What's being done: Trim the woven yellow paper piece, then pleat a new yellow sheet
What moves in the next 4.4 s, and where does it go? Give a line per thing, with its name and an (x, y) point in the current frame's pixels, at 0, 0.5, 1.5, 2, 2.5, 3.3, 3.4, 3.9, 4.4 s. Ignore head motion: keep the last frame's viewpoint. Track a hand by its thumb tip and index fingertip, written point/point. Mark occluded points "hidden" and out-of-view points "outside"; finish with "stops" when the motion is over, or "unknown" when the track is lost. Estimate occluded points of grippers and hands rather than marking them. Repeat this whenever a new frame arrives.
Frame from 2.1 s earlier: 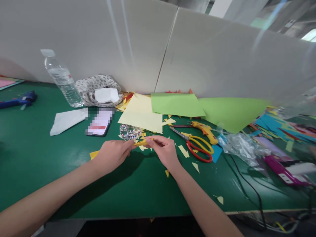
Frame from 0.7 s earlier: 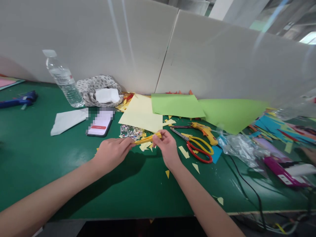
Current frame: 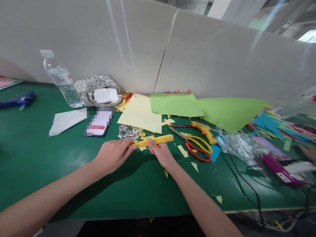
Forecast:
pleated yellow paper sheet: (142, 144) (147, 141) (168, 138) (175, 150) (174, 164) (170, 152) (169, 149) (162, 159) (155, 160)
left hand: (135, 146)/(131, 146) (133, 144)/(128, 148) (139, 144)/(139, 153) (139, 151)/(139, 160) (134, 153)/(133, 158) (139, 152)/(135, 157) (138, 152)/(132, 157) (138, 155)/(134, 160) (133, 156)/(130, 161)
right hand: (147, 138)/(155, 152) (153, 135)/(158, 155) (152, 140)/(153, 159) (143, 148)/(149, 162) (139, 151)/(149, 160) (143, 146)/(152, 161) (146, 143)/(154, 158) (140, 150)/(142, 163) (138, 153)/(147, 164)

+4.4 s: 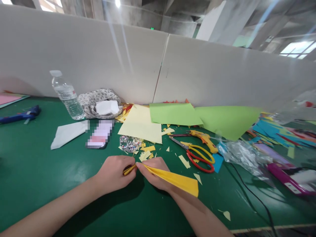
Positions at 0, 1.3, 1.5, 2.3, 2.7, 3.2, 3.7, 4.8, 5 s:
pleated yellow paper sheet: (156, 172) (139, 166) (137, 167) (134, 175) (134, 175) (134, 166) (139, 166) (136, 155) (137, 155)
left hand: (133, 168)/(130, 174) (138, 169)/(136, 173) (138, 168)/(134, 174) (141, 171)/(140, 177) (143, 170)/(142, 177) (138, 156)/(140, 174) (140, 161)/(138, 169) (139, 159)/(135, 159) (139, 159)/(137, 158)
right hand: (138, 165)/(148, 176) (143, 158)/(150, 172) (139, 162)/(150, 173) (141, 159)/(145, 173) (152, 151)/(154, 169) (153, 148)/(158, 166) (156, 147)/(160, 159) (144, 151)/(143, 153) (145, 150)/(145, 153)

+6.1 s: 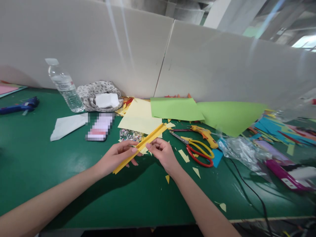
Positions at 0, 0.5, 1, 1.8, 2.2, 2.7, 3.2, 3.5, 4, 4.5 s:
pleated yellow paper sheet: (140, 147) (140, 147) (137, 148) (144, 148) (143, 153) (140, 146) (143, 144) (145, 141) (143, 141) (140, 130)
left hand: (138, 148)/(140, 145) (136, 147)/(137, 141) (137, 150)/(136, 142) (141, 155)/(143, 142) (141, 163)/(142, 144) (129, 137)/(133, 136) (136, 145)/(132, 137) (130, 137)/(129, 136) (135, 145)/(134, 136) (125, 133)/(129, 133)
right hand: (146, 144)/(146, 146) (152, 142)/(153, 144) (145, 147)/(150, 141) (146, 143)/(146, 146) (145, 147)/(143, 146) (152, 139)/(152, 146) (156, 136)/(159, 146) (161, 135)/(163, 142) (157, 136)/(161, 147) (151, 140)/(151, 138)

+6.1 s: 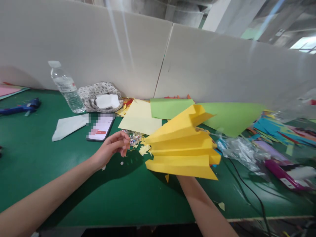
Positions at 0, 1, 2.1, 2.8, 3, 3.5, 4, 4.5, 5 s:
pleated yellow paper sheet: hidden (147, 116) (148, 142) (145, 141) (147, 140) (146, 141) (146, 140) (147, 140) (148, 138)
slim purple craft knife: (181, 131) (181, 131) (181, 131) (181, 131) (181, 131) (175, 125) (160, 132) (150, 142) (155, 136)
left hand: (129, 141)/(130, 141) (138, 170)/(149, 145) (129, 155)/(131, 129) (123, 153)/(126, 156) (123, 154)/(129, 150) (123, 158)/(125, 152) (125, 156)/(123, 153) (123, 155)/(125, 156) (129, 155)/(127, 155)

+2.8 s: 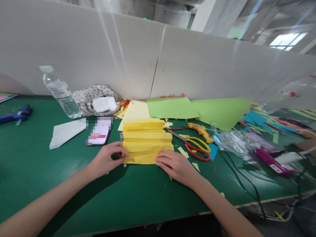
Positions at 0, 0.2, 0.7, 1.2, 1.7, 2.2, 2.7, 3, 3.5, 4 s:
slim purple craft knife: (177, 128) (177, 128) (173, 124) (159, 134) (153, 141) (154, 135) (148, 146) (147, 146) (144, 149) (147, 147)
right hand: (161, 162)/(156, 161) (175, 135)/(171, 132) (179, 127)/(172, 124) (162, 132)/(157, 121) (158, 138)/(152, 133) (152, 140)/(146, 143) (139, 152)/(143, 153) (137, 156)/(139, 152) (135, 156)/(137, 155) (141, 153)/(145, 153)

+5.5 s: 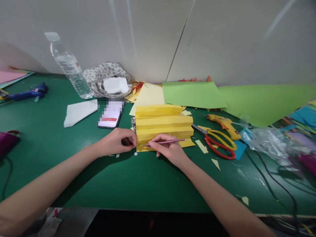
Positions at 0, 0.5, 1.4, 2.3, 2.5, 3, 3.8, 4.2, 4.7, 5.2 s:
slim purple craft knife: (163, 142) (163, 143) (164, 143) (165, 143) (165, 143) (165, 143) (171, 142) (174, 140) (165, 143) (169, 143)
right hand: (150, 143)/(150, 145) (150, 143)/(150, 145) (150, 144)/(150, 146) (151, 144)/(151, 145) (151, 144)/(151, 146) (151, 144)/(151, 146) (156, 142)/(159, 145) (159, 139)/(163, 143) (150, 144)/(152, 146) (153, 142)/(156, 146)

